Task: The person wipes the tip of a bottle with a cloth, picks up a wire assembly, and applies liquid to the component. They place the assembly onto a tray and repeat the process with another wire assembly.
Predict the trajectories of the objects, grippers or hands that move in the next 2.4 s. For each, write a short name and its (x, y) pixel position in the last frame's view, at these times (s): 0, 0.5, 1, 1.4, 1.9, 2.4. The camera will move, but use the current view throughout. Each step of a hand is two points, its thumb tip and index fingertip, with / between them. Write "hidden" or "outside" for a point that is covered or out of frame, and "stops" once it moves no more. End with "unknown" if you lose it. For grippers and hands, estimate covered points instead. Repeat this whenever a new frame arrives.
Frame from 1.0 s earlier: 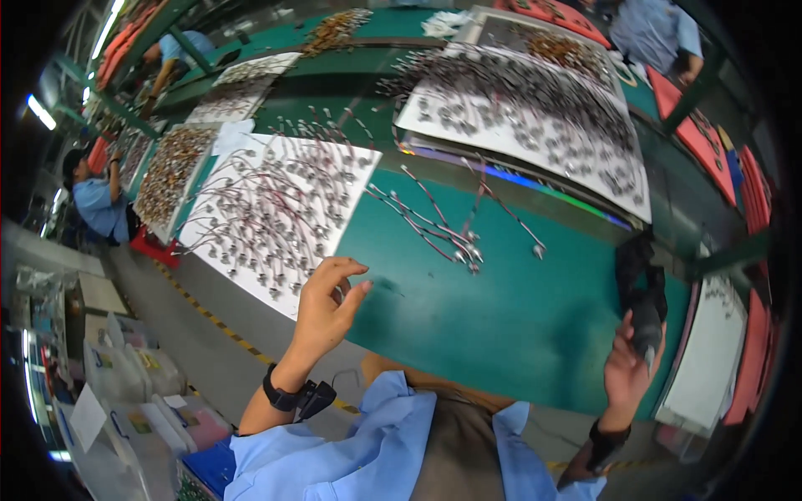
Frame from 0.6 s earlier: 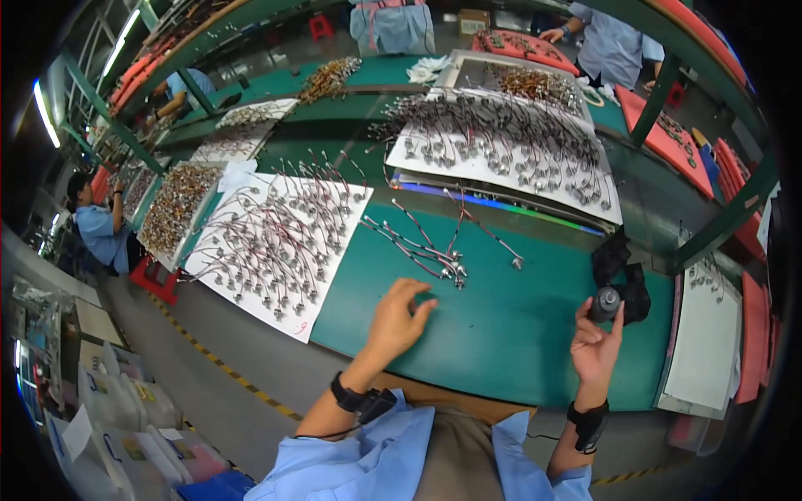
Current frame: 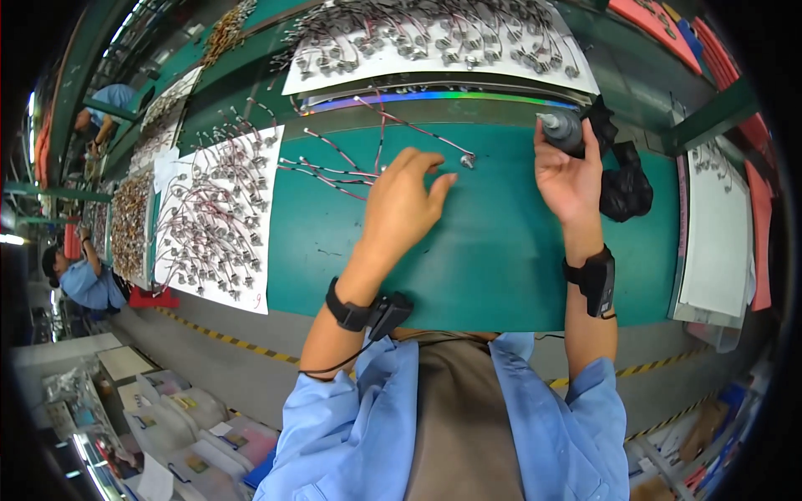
dark squeeze bottle with nozzle: (565, 132) (567, 137) (578, 139) (590, 158) (592, 178) (606, 152)
red and white wire assembly with metal component: (429, 133) (437, 120) (428, 115) (433, 127) (447, 133) (439, 144)
left hand: (446, 179)/(436, 164) (460, 168)/(451, 155) (456, 163)/(453, 144) (462, 171)/(463, 156) (471, 180)/(473, 165) (464, 188)/(461, 177)
right hand: (588, 126)/(550, 119) (598, 130)/(565, 121) (613, 134)/(577, 117) (626, 162)/(595, 125) (606, 198)/(605, 138) (645, 155)/(604, 128)

